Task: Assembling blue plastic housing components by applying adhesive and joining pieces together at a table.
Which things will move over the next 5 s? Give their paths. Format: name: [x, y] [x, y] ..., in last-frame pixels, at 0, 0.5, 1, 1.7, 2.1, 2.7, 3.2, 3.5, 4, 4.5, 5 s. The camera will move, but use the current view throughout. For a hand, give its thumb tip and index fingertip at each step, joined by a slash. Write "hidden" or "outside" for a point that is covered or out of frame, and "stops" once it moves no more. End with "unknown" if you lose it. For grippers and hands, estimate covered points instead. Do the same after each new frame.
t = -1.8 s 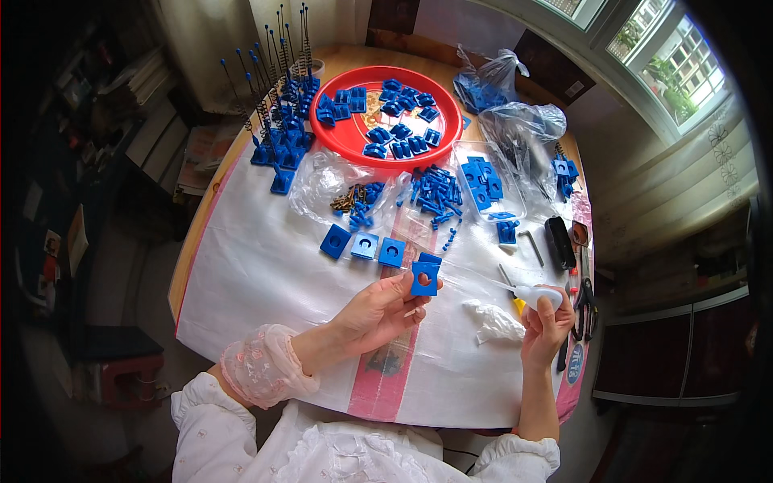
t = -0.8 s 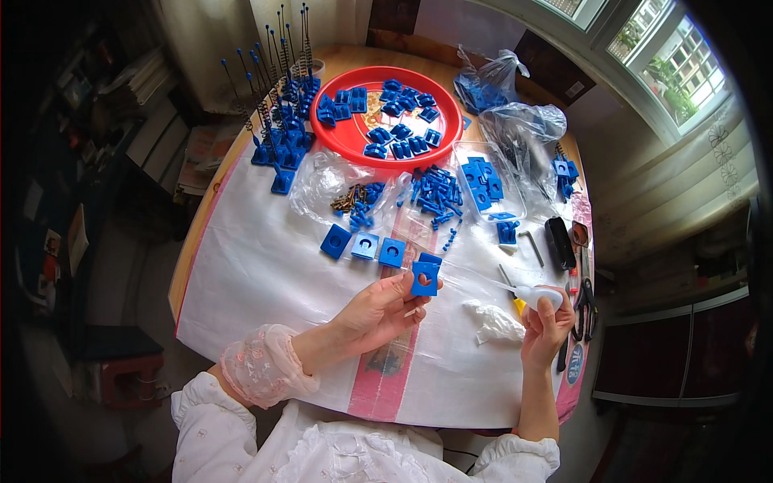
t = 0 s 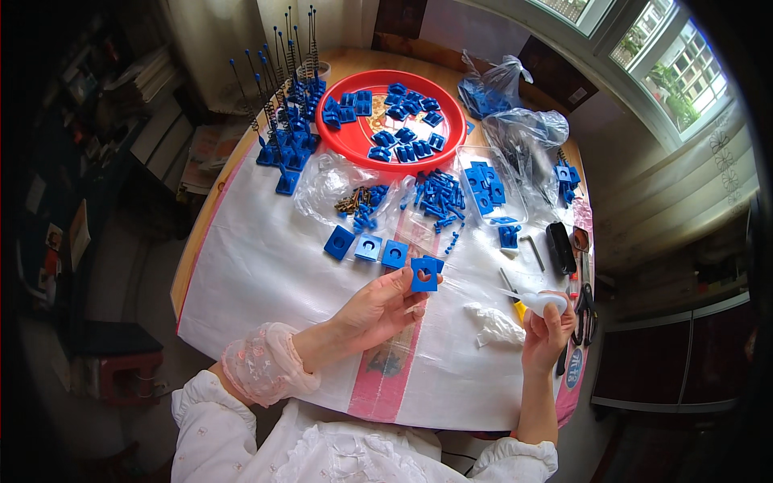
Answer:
right hand: [551, 303]/[543, 298] [544, 306]/[539, 301] [544, 306]/[539, 301] [544, 307]/[539, 301] [544, 307]/[539, 301] [544, 307]/[539, 301] [547, 307]/[540, 301] [540, 309]/[534, 305] stops

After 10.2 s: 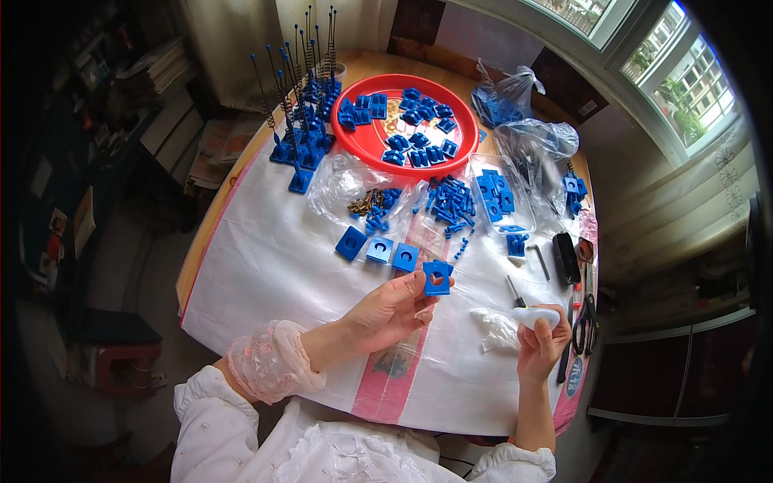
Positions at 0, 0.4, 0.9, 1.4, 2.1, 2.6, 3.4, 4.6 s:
small white glue bottle: [537, 318] [537, 317] [537, 319] [539, 317] [537, 319] [538, 318] [551, 310] [564, 294]
right hand: [542, 317]/[537, 312] [543, 317]/[537, 312] [543, 318]/[538, 312] [543, 317]/[538, 311] [543, 318]/[538, 312] [541, 319]/[538, 312] [558, 312]/[548, 303] [559, 296]/[565, 275]

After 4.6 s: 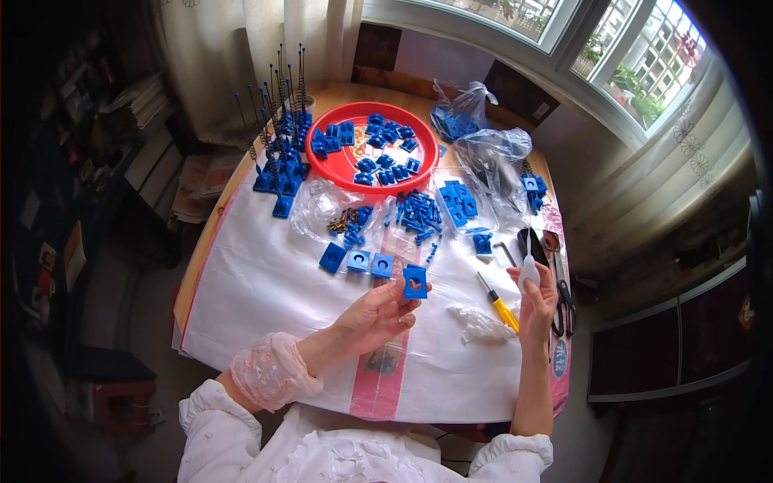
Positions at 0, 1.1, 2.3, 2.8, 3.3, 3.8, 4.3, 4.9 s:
blue plastic plate with round hole: [415, 284] [400, 276] [419, 283] [424, 282] [434, 277] [436, 277] [467, 268] [457, 295]
small white glue bottle: [529, 277] [510, 261] stops
left hand: [398, 277]/[418, 279] [383, 269]/[409, 273] [399, 275]/[427, 280] [404, 274]/[429, 277] [414, 270]/[437, 270] [412, 269]/[443, 270] [357, 280]/[360, 278] [377, 316]/[356, 311]
right hand: [526, 280]/[530, 261] [500, 267]/[516, 258] [415, 308]/[421, 260] [417, 301]/[423, 259] [430, 298]/[430, 257] [430, 297]/[434, 251] [458, 289]/[465, 242] [451, 317]/[454, 273]

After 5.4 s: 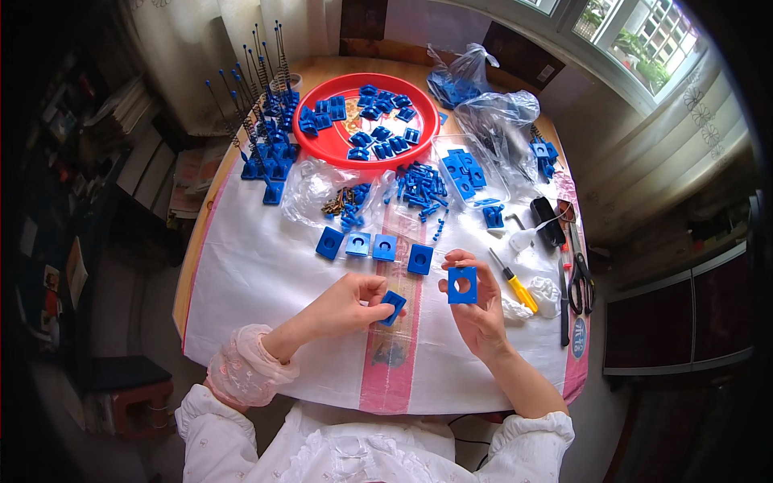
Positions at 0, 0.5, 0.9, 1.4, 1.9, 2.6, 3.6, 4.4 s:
blue plastic plate with round hole: [463, 286] [458, 289] [457, 290] [451, 292] [432, 297] [428, 299] [426, 312] [442, 305]
blue ribbed plastic housing base: [390, 308] [393, 303] [392, 307] [370, 294] [385, 290] [388, 293] [388, 305] [400, 304]
left hand: [395, 310]/[375, 309] [399, 308]/[377, 306] [395, 303]/[380, 302] [396, 293]/[405, 294] [429, 312]/[421, 289] [427, 314]/[425, 295] [416, 306]/[429, 304] [394, 287]/[421, 290]
right hand: [454, 312]/[458, 265] [449, 314]/[453, 268] [450, 315]/[455, 267] [439, 315]/[450, 272] [432, 314]/[438, 282] [430, 314]/[436, 286] [430, 328]/[435, 294] [443, 326]/[450, 289]

